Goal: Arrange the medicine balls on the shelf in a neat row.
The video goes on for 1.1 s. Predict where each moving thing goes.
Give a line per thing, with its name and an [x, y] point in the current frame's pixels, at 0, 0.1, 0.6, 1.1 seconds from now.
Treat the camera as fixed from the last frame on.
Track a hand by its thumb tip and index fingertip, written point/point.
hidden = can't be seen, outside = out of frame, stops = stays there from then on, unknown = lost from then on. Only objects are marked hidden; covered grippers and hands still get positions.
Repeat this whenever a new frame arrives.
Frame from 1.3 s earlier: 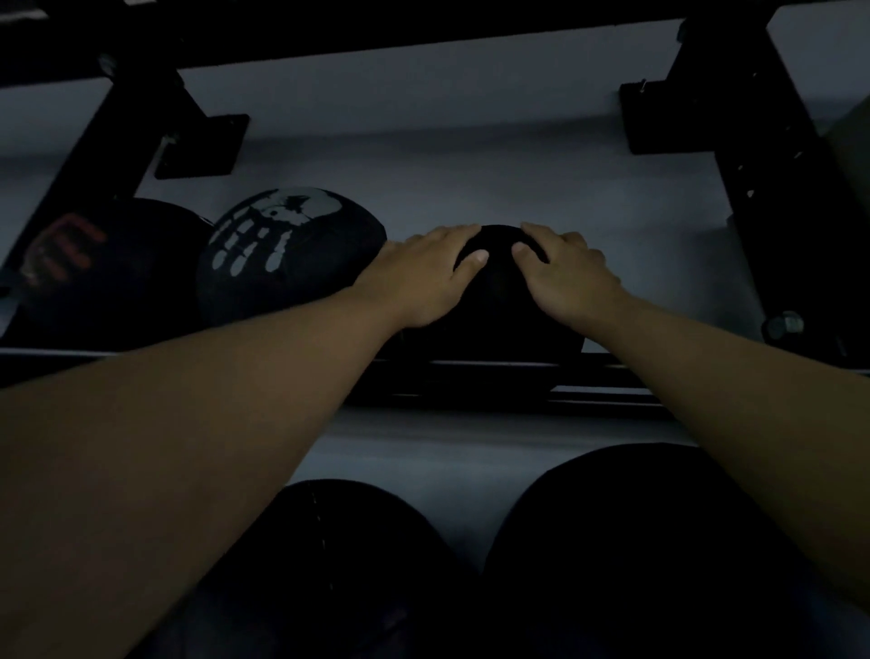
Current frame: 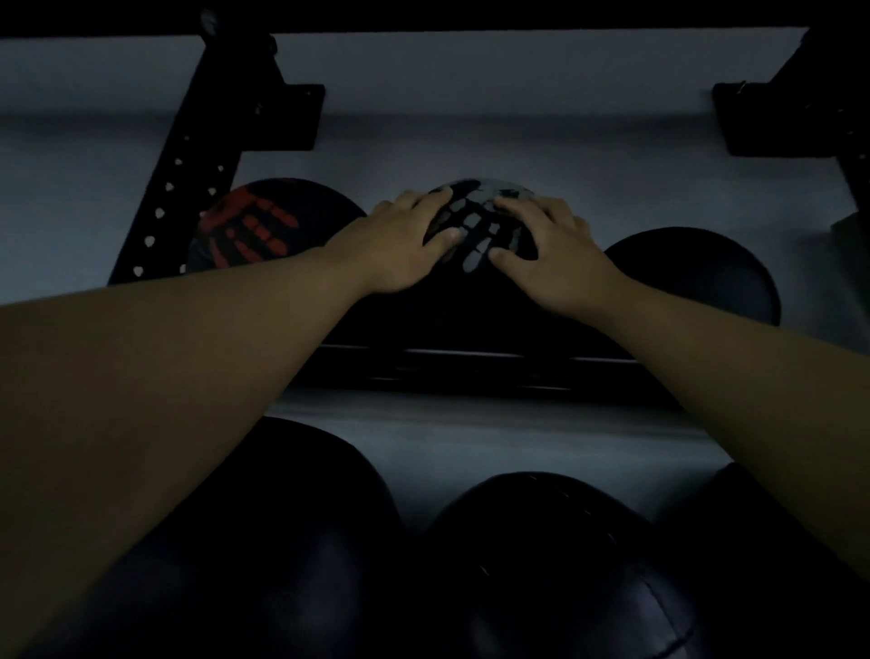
medicine ball with gray handprint: [476, 258] [473, 260] [498, 255] [498, 255]
medicine ball with red handprint: [279, 238] [279, 238] [291, 261] [281, 259]
left hand: [455, 230]/[444, 188] [436, 234]/[430, 192] [266, 229]/[271, 186] [252, 239]/[258, 192]
right hand: [489, 246]/[500, 197] [485, 242]/[497, 196] [293, 235]/[313, 195] [270, 271]/[286, 207]

